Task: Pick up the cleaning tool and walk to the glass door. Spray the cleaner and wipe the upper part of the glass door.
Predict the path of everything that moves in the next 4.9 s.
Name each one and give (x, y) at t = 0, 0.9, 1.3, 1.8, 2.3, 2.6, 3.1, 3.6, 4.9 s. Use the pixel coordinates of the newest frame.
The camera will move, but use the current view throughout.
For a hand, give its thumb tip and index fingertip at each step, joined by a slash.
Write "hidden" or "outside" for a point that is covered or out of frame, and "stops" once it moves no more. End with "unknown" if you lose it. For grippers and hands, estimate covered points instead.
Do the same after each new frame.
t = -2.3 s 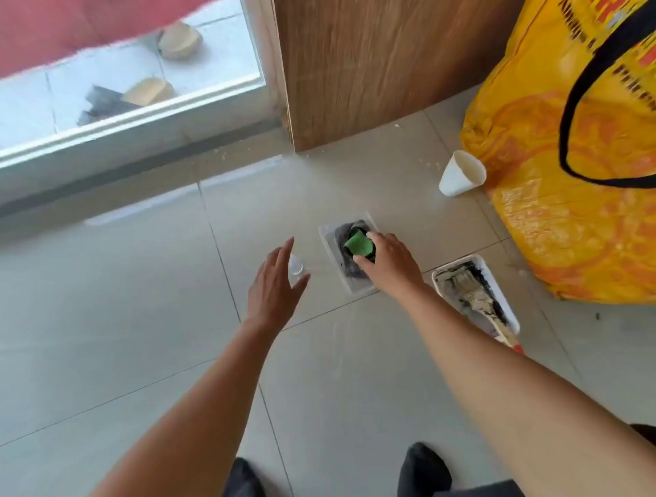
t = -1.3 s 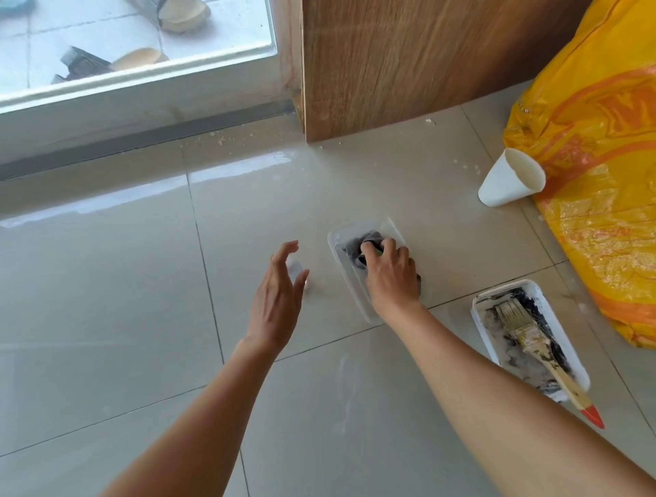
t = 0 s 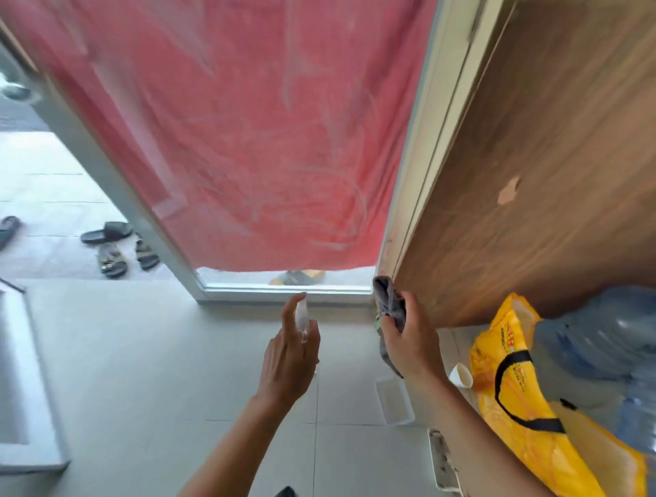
small clear spray bottle: (301, 319) (24, 77) outside hidden hidden hidden hidden hidden hidden
gray cleaning cloth with green scrubber: (390, 309) (257, 72) outside hidden hidden hidden hidden hidden hidden
left hand: (312, 324)/(307, 298) (90, 87)/outside outside unknown
right hand: (386, 317)/(386, 298) (244, 102)/(234, 33) outside unknown

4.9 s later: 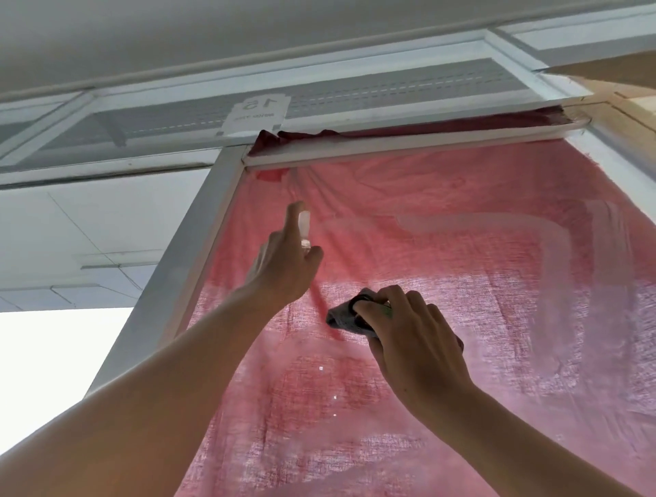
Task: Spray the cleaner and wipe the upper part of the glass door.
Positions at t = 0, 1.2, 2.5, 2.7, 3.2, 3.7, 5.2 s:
small clear spray bottle: (304, 232) (224, 275) (229, 275) (232, 270) (229, 271) (235, 277) (275, 269)
gray cleaning cloth with green scrubber: (359, 316) (338, 255) (273, 290) (319, 274) (308, 224) (299, 285) (337, 211)
left hand: (312, 246)/(308, 207) (241, 279)/(241, 244) (244, 282)/(242, 248) (248, 276)/(245, 243) (246, 278)/(240, 242) (251, 287)/(248, 250) (287, 280)/(288, 244)
right hand: (380, 353)/(366, 320) (345, 266)/(338, 239) (276, 304)/(266, 279) (323, 287)/(317, 262) (313, 233)/(306, 216) (305, 299)/(296, 271) (345, 223)/(336, 205)

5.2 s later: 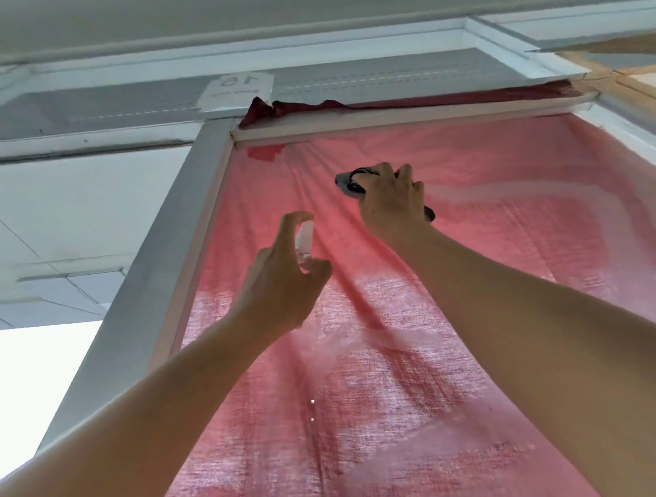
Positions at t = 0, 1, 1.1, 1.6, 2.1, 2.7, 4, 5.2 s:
small clear spray bottle: (304, 246) (334, 243) (333, 242) (387, 233) (384, 231) (408, 230) (501, 249) (534, 232)
gray cleaning cloth with green scrubber: (359, 183) (384, 197) (370, 203) (471, 223) (396, 170) (526, 191) (523, 198) (507, 181)
left hand: (320, 260)/(320, 214) (336, 259)/(346, 219) (337, 258)/(347, 219) (392, 247)/(396, 208) (388, 246)/(394, 207) (414, 245)/(420, 206) (510, 263)/(511, 216) (540, 251)/(543, 204)
right hand: (370, 196)/(357, 177) (399, 207)/(382, 188) (387, 212)/(366, 192) (487, 236)/(479, 211) (406, 180)/(395, 164) (531, 207)/(520, 181) (533, 218)/(508, 194) (526, 197)/(499, 179)

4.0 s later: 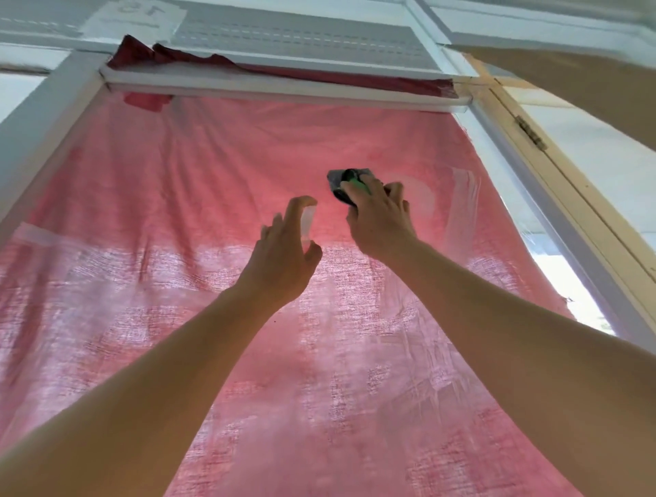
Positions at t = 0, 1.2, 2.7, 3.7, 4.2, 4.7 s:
small clear spray bottle: (306, 229) (341, 217) (365, 214) (389, 263) (390, 279) (412, 309)
gray cleaning cloth with green scrubber: (352, 185) (343, 168) (448, 157) (486, 253) (440, 224) (503, 289)
left hand: (312, 241)/(318, 201) (344, 234)/(353, 193) (369, 230)/(374, 193) (396, 281)/(398, 235) (400, 298)/(401, 250) (422, 330)/(424, 277)
right hand: (355, 205)/(343, 181) (356, 185)/(340, 166) (446, 175)/(446, 156) (493, 284)/(485, 251) (446, 245)/(433, 218) (519, 334)/(502, 292)

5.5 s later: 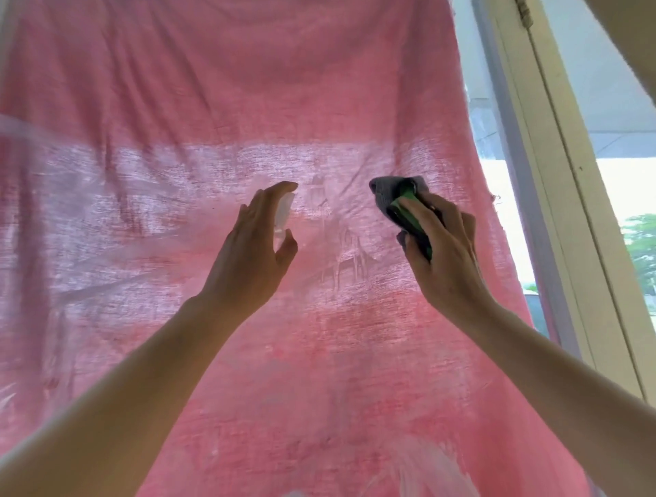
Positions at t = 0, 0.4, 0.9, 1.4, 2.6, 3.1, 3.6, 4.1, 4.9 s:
small clear spray bottle: (283, 215) (260, 274) (257, 292) (250, 287) (253, 267) (300, 246) (355, 221) (359, 225) (377, 224)
gray cleaning cloth with green scrubber: (403, 205) (327, 196) (358, 234) (261, 190) (343, 222) (423, 139) (389, 203) (470, 186) (455, 231)
left hand: (292, 235)/(293, 183) (271, 288)/(276, 241) (267, 308)/(272, 260) (266, 304)/(265, 253) (267, 284)/(264, 235) (314, 262)/(316, 212) (365, 237)/(368, 190) (367, 244)/(370, 195) (386, 242)/(391, 197)
right hand: (407, 235)/(402, 201) (330, 229)/(319, 194) (370, 271)/(356, 235) (276, 219)/(253, 184) (359, 258)/(337, 220) (418, 166)/(420, 135) (395, 243)/(382, 206) (473, 220)/(467, 181) (464, 270)/(454, 230)

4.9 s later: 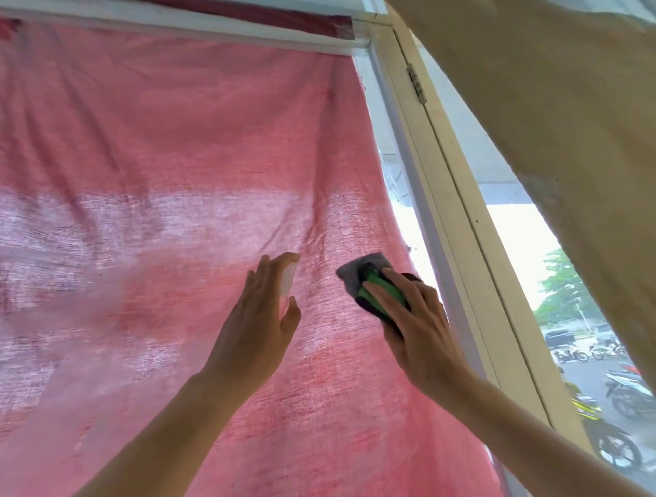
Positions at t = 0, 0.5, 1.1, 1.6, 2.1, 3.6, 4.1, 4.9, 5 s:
small clear spray bottle: (287, 284) (291, 275) (287, 252) (274, 236) (266, 249) (239, 284) (229, 305) (227, 305) (216, 305)
gray cleaning cloth with green scrubber: (372, 285) (389, 182) (337, 227) (377, 151) (321, 155) (309, 275) (321, 203) (354, 231) (339, 214)
left hand: (299, 302)/(299, 255) (303, 293)/(304, 248) (298, 271)/(295, 224) (286, 254)/(285, 210) (276, 268)/(274, 224) (254, 302)/(252, 254) (246, 325)/(243, 274) (241, 324)/(238, 271) (232, 323)/(227, 272)
right hand: (385, 324)/(369, 284) (392, 204)/(390, 174) (348, 254)/(335, 218) (384, 172)/(380, 142) (320, 165)/(319, 153) (315, 310)/(307, 266) (319, 227)/(319, 194) (357, 258)/(354, 223) (342, 239)/(340, 206)

